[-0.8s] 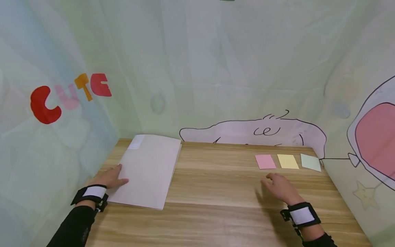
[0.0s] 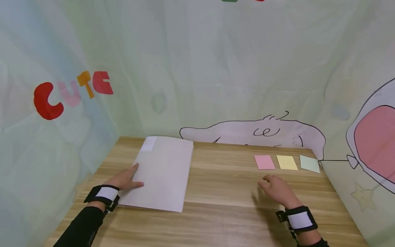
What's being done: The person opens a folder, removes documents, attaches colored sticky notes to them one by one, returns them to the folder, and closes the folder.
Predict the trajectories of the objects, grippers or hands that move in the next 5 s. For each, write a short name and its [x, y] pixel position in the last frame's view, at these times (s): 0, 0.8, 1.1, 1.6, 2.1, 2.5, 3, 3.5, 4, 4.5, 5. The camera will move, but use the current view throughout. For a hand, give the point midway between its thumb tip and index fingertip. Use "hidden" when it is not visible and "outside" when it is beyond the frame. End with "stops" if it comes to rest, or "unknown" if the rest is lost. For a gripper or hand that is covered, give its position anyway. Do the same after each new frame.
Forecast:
white folder with metal clip: [161, 172] [174, 176] [178, 177] [190, 179] [200, 179] [206, 180] [213, 179] [218, 179] [223, 177] stops
left hand: [135, 173] [149, 177] [152, 178] [164, 180] [173, 180] [180, 179] [186, 179] [192, 180] [197, 179] [200, 182] [201, 197]
right hand: [252, 179] [247, 181] [244, 182] [245, 183] [244, 185] [245, 185] [247, 187] stops

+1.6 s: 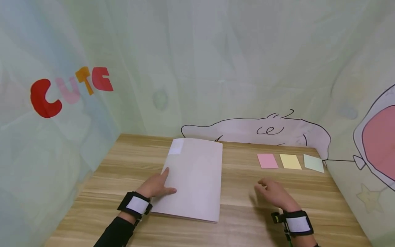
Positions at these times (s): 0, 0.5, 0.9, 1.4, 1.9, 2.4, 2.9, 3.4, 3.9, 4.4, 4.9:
white folder with metal clip: [192, 178] [202, 179] [208, 179] [215, 179] [221, 179] [225, 177] [227, 177] [227, 175] [227, 172] [226, 172] [216, 173]
left hand: [165, 179] [175, 180] [181, 178] [188, 178] [194, 179] [199, 178] [202, 181] [203, 197] [198, 194] [195, 193] unknown
right hand: [248, 183] [247, 184] [248, 185] [250, 187] [251, 187] [253, 186] [253, 186] [252, 186] [250, 187] [239, 190] [237, 193]

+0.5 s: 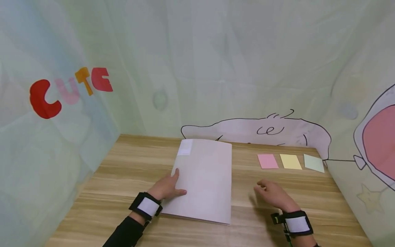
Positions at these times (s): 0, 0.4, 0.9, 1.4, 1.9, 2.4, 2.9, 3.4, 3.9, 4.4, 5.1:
white folder with metal clip: [202, 179] [208, 180] [215, 179] [221, 179] [225, 177] [227, 178] [227, 176] [227, 172] [226, 172] [216, 173] [202, 175]
left hand: [175, 180] [181, 179] [188, 179] [194, 179] [199, 178] [202, 181] [203, 198] [198, 194] [195, 194] unknown
right hand: [247, 185] [248, 185] [250, 187] [252, 187] [253, 187] [253, 186] [252, 187] [250, 188] [239, 190] [238, 193] [240, 198]

